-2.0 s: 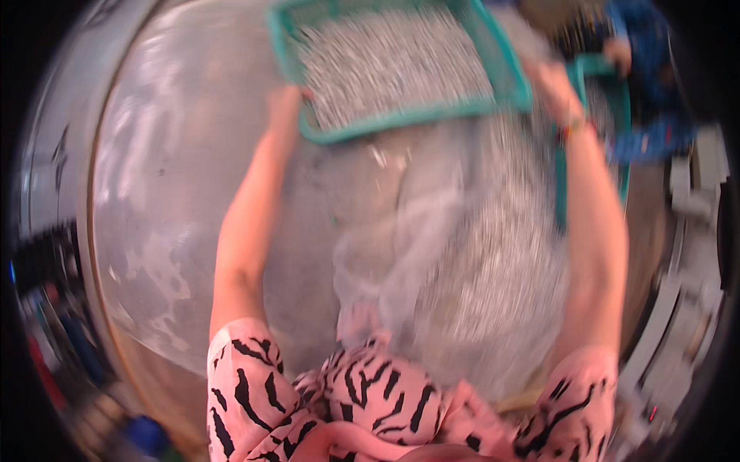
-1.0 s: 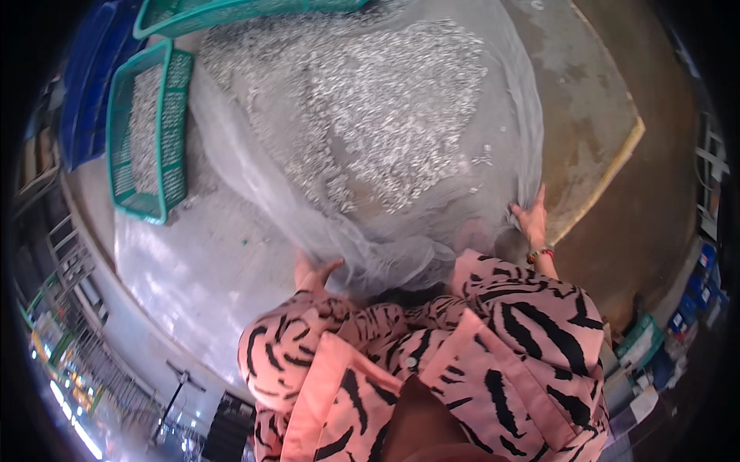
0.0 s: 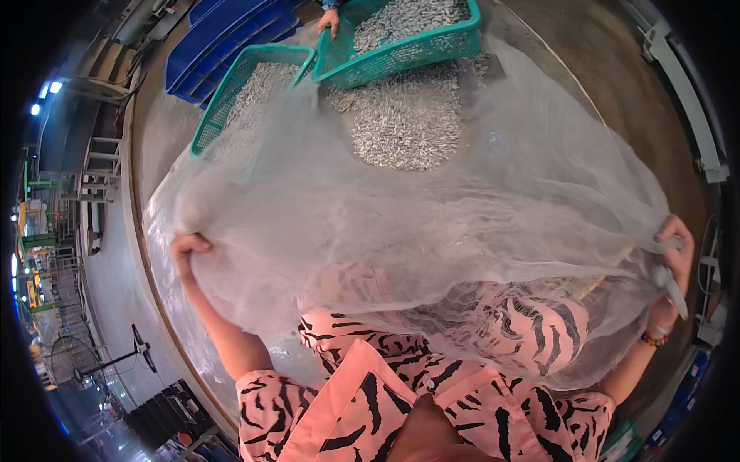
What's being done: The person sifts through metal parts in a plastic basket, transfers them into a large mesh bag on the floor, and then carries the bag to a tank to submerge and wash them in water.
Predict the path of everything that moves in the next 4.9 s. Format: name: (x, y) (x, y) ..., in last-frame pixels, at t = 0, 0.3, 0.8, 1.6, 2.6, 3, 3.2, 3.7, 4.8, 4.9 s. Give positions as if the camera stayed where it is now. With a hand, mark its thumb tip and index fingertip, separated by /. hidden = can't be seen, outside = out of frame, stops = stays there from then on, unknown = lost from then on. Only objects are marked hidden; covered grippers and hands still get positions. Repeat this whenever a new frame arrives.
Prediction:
large white mesh net: (428, 208) (418, 203) (447, 154) (383, 140) (389, 156) (401, 162) (397, 161) (431, 175) (411, 171) (416, 181)
small green piece: hidden hidden hidden (302, 207) (301, 184) (301, 172) hidden hidden hidden (376, 129)
left hand: (194, 244)/(209, 207) (272, 200)/(296, 191) (483, 69)/(475, 120) (300, 197)/(272, 187) (334, 214)/(342, 199) (317, 164)/(317, 158) (388, 105)/(388, 84) (327, 277)/(304, 254) (371, 256)/(382, 243) (351, 254)/(366, 244)
right hand: (671, 256)/(660, 237) (645, 204)/(635, 178) (486, 123)/(487, 72) (488, 238)/(477, 214) (447, 290)/(431, 285) (449, 291)/(446, 285) (429, 302)/(426, 293) (529, 235)/(527, 210) (452, 303)/(448, 294) (454, 294)/(455, 287)

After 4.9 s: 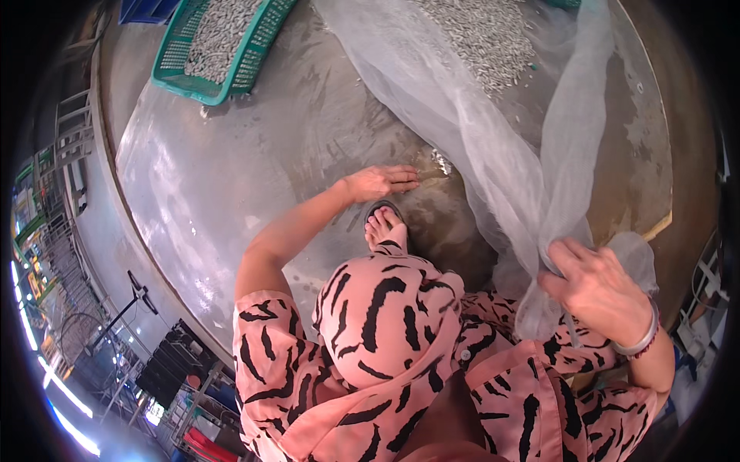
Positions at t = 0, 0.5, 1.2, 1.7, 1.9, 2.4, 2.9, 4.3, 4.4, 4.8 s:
large white mesh net: (509, 127) (499, 50) (549, 103) (530, 71) (521, 46) (539, 96) (493, 102) (459, 102) (466, 103) (466, 118)
left hand: (395, 194)/(416, 183) (416, 183)/(418, 174) (373, 155)/(339, 123) (454, 127)/(453, 99) (354, 99)/(320, 85) (259, 96)/(257, 93) (281, 149)/(275, 147) (474, 162)/(423, 152) (463, 165)/(433, 143) (520, 273)/(533, 221)
right hand: (564, 293)/(564, 283) (584, 263)/(583, 266) (632, 283)/(623, 275) (638, 246)/(627, 236) (638, 232)/(633, 218) (634, 218)/(626, 209) (595, 295)/(598, 289) (632, 254)/(629, 241) (637, 256)/(634, 244) (599, 296)/(594, 273)

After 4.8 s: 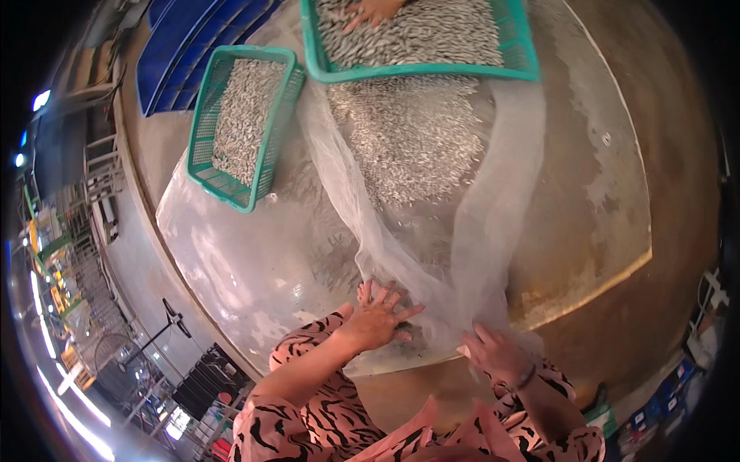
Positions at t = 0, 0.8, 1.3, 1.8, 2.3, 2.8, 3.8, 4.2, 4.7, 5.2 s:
large white mesh net: (422, 196) outside stops
left hand: (408, 337)/(422, 307) (329, 341)/(345, 318) (540, 362)/(546, 346) (565, 409)/(573, 397) (549, 434)/(554, 426) (527, 457)/(530, 451) outside/(530, 459) outside outside outside
right hand: (472, 351)/(465, 338) (572, 381)/(574, 365) outside outside outside/(399, 459) outside/(452, 461) outside outside outside outside

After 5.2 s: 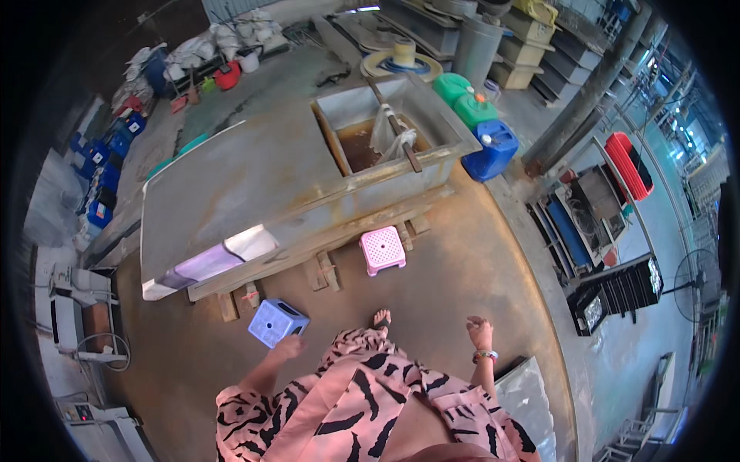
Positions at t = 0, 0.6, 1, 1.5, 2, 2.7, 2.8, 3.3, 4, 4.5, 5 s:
knotted white mesh bag: (397, 148) (397, 148) (397, 148) hidden hidden (399, 160) (399, 163) (385, 162) (390, 157) (394, 147) (395, 174)
long rusty metal bar: (393, 122) (393, 122) (393, 122) hidden hidden (405, 139) (410, 137) (407, 137) (400, 141) (395, 134) (406, 126)
left hand: (305, 341)/(302, 341) (409, 205)/(403, 202) (429, 216)/(425, 218) (412, 265)/(406, 262) (482, 354)/(485, 363) (405, 167)/(395, 161) (412, 167)/(400, 162) (407, 153)/(406, 148) (415, 158)/(415, 165) (432, 168)/(428, 172) (437, 211)/(431, 211)
right hand: (468, 322)/(470, 316) (500, 272)/(501, 269) (441, 133)/(435, 123) (396, 144)/(389, 142) (378, 189)/(365, 190) (397, 130)/(401, 132) (402, 135)/(414, 130) (398, 132)/(403, 134) (391, 133)/(396, 136) (385, 125)/(388, 130) (394, 123)/(397, 126)

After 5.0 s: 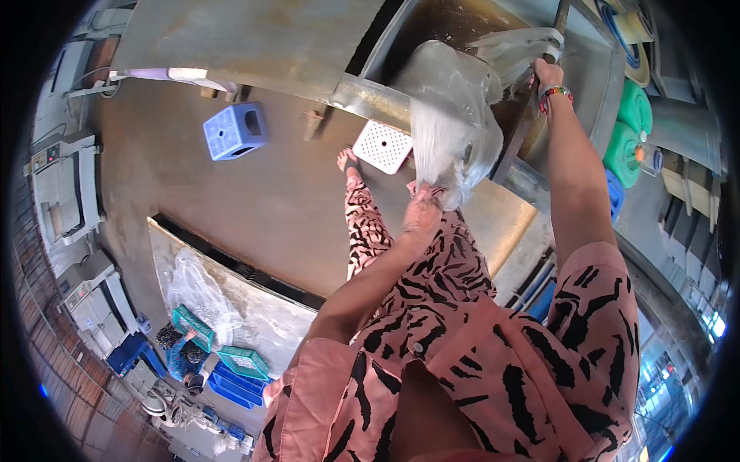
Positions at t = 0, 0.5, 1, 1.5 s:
knotted white mesh bag: (451, 115) (480, 101) (534, 97) (462, 54)
long rusty metal bar: (545, 79) (546, 90) (546, 77) (565, 70)
left hand: (434, 213)/(430, 202) (442, 181)/(445, 178) (435, 212)/(444, 210) (371, 144)/(377, 144)
right hand: (532, 61)/(532, 69) (535, 70)/(548, 81) (544, 70)/(553, 82) (568, 85)/(577, 94)

